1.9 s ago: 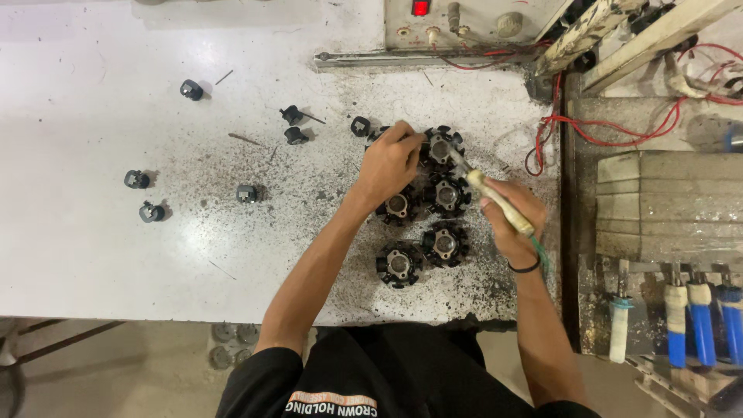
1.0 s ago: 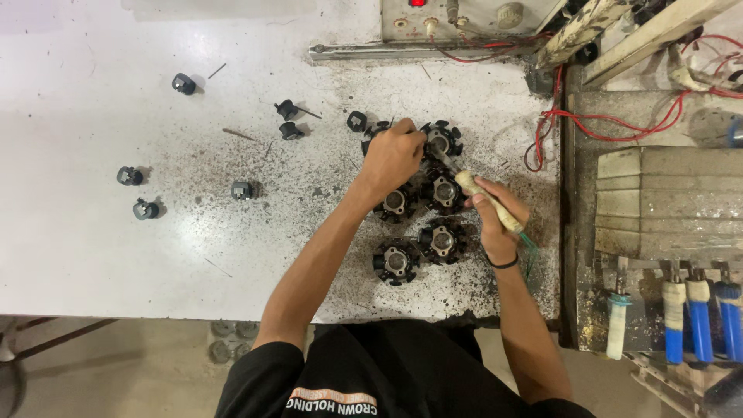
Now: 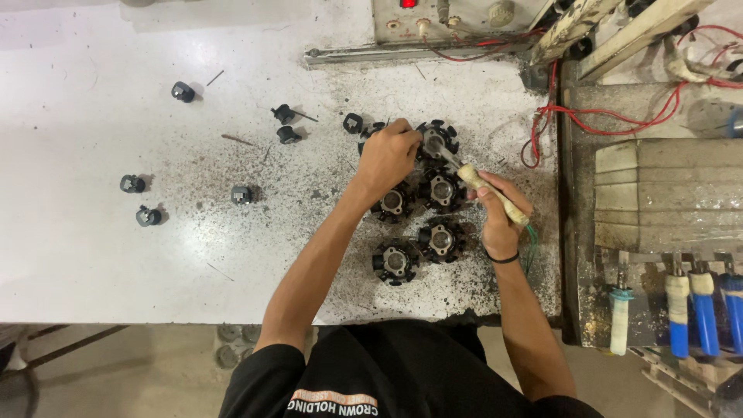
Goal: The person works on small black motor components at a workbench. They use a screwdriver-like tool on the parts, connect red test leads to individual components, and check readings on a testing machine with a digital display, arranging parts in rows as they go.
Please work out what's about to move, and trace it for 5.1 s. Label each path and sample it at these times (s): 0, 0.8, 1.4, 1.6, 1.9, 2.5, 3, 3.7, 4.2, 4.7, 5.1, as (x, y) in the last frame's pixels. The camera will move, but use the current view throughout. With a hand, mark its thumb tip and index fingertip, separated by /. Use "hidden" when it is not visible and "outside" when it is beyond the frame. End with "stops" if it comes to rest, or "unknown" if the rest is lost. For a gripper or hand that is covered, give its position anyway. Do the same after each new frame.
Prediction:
cream-handled soldering iron: (488, 190) (497, 191) (478, 182) (474, 181) (475, 181) (465, 185) (478, 181) (475, 192) (469, 196) (465, 192) (464, 192)
left hand: (415, 142)/(419, 139) (404, 123)/(412, 112) (400, 136)/(406, 129) (401, 136)/(406, 131) (405, 137)/(409, 133) (407, 134)/(411, 132) (392, 146)/(396, 142) (403, 166)/(406, 161) (403, 166)/(407, 161) (410, 169)/(411, 155) (407, 141)/(419, 113)
right hand: (482, 188)/(479, 174) (500, 186)/(495, 173) (479, 180)/(473, 167) (475, 179)/(469, 166) (476, 178)/(470, 167) (465, 181)/(462, 168) (480, 178)/(476, 167) (470, 198)/(468, 179) (463, 202)/(462, 184) (458, 198)/(453, 178) (457, 198)/(451, 177)

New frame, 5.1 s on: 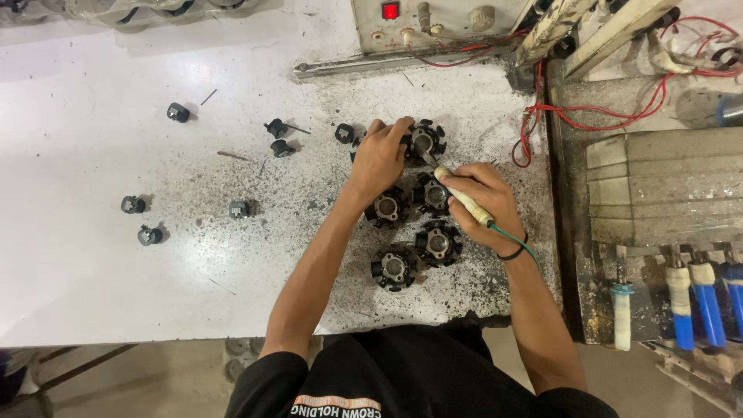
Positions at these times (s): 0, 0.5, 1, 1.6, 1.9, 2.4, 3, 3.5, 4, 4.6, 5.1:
cream-handled soldering iron: (460, 194) (511, 215) (495, 243) (490, 246) (487, 247) (486, 249) (487, 247) (497, 295) (491, 310) (487, 316) (493, 313)
left hand: (401, 146)/(410, 119) (404, 152)/(410, 129) (412, 197)/(417, 191) (411, 202)/(419, 197) (411, 205)/(419, 200) (412, 201)/(417, 199) (413, 197)/(417, 194) (415, 246)/(419, 242) (412, 255)/(418, 250) stops
right hand: (453, 201)/(445, 180) (501, 219)/(503, 202) (502, 244)/(494, 231) (493, 247)/(488, 235) (487, 248)/(483, 234) (488, 250)/(482, 235) (487, 247)/(481, 232) (501, 296)/(496, 276) (493, 311)/(484, 292) stops

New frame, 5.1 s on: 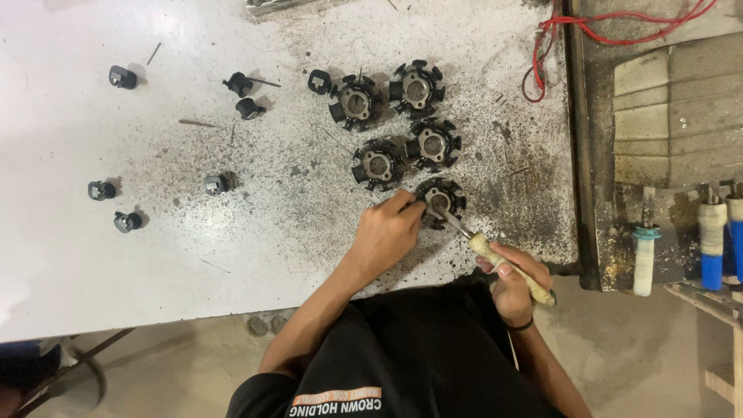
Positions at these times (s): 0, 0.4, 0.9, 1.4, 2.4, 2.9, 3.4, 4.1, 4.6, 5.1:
cream-handled soldering iron: (503, 264) (491, 271) (501, 270) (688, 302) hidden hidden hidden hidden (703, 273) (703, 273)
red test leads with probes: (671, 23) (671, 23) (671, 23) (671, 23) (662, 29) (672, 23) (671, 24) (673, 27) (715, 5) outside
left hand: (416, 213)/(422, 208) (417, 208)/(422, 203) (414, 212)/(419, 206) (364, 195)/(371, 190) (289, 196)/(287, 197) (297, 192)/(293, 191) (281, 194)/(277, 196) (282, 191)/(277, 188) (280, 191)/(277, 190) (323, 167)/(316, 146)
right hand: (504, 266)/(496, 246) (493, 270)/(485, 252) (499, 268)/(492, 249) (698, 317)/(683, 292) outside outside outside outside outside outside

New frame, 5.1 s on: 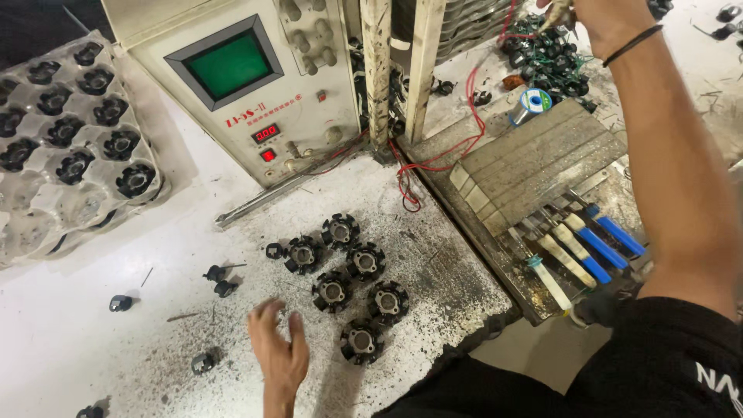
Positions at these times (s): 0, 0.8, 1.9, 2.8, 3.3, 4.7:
red test leads with probes: (476, 104) (466, 117) (398, 172) (527, 268) (516, 339) (457, 328)
left hand: (295, 311)/(285, 296) (446, 171)/(442, 185) (377, 191)/(368, 217) (459, 370)/(447, 362) (523, 414)/(527, 410) (520, 389)/(529, 385)
right hand: outside/(547, 6) (558, 19)/(548, 8) (464, 137)/(458, 121) (607, 152)/(627, 142) (459, 261)/(452, 251) (384, 250)/(385, 243)

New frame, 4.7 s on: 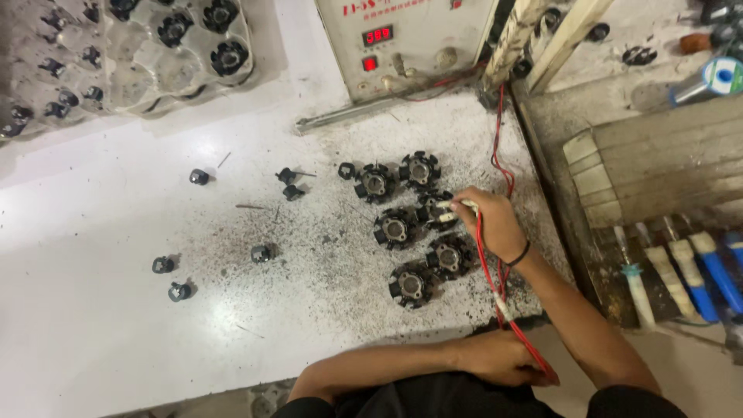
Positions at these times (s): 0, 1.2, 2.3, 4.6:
red test leads with probes: (502, 307) (468, 246) (462, 348) outside
left hand: (542, 383)/(552, 383) (538, 351)/(526, 341) (531, 373)/(548, 364) (476, 308)/(475, 284)
right hand: (452, 206)/(454, 199) (394, 172)/(397, 169) (438, 286)/(436, 281) outside

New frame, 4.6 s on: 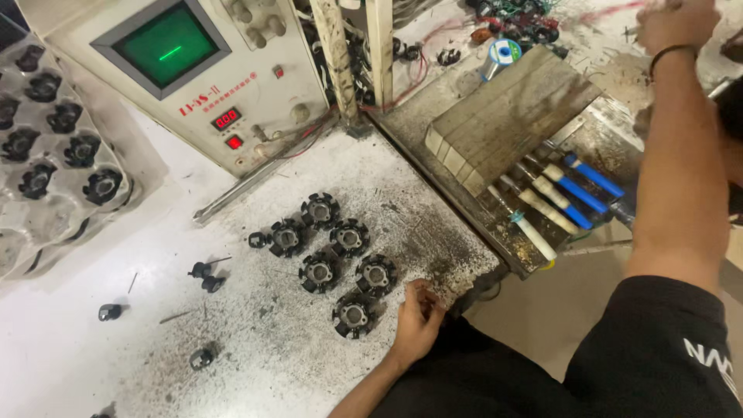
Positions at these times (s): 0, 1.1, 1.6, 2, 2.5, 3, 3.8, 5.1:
thin solder wire: hidden hidden (242, 394) (254, 377) (254, 379) (253, 382) outside outside
black round motor stator: (286, 238) (286, 238) (286, 238) (286, 238) (293, 234) (320, 258) stops
small black coil bobbin: (201, 271) (201, 271) (201, 271) (212, 261) (175, 323) (175, 323) (175, 323) hidden
small black coil bobbin: (211, 283) (211, 283) (211, 283) (230, 269) (210, 290) (210, 290) (210, 290) hidden
small black coil bobbin: (257, 240) (257, 240) (257, 240) (257, 240) (257, 240) (257, 240) (275, 230) hidden
left hand: (437, 305)/(427, 283) (331, 365)/(322, 349) outside outside (290, 417)/(289, 405) outside (292, 340)/(255, 340) (222, 331)/(170, 321)
right hand: outside (333, 303)/(330, 299) (284, 295)/(285, 292) (264, 255)/(229, 231) (317, 240)/(282, 212) (347, 271)/(323, 244) (300, 242)/(267, 211) (276, 277)/(228, 289)

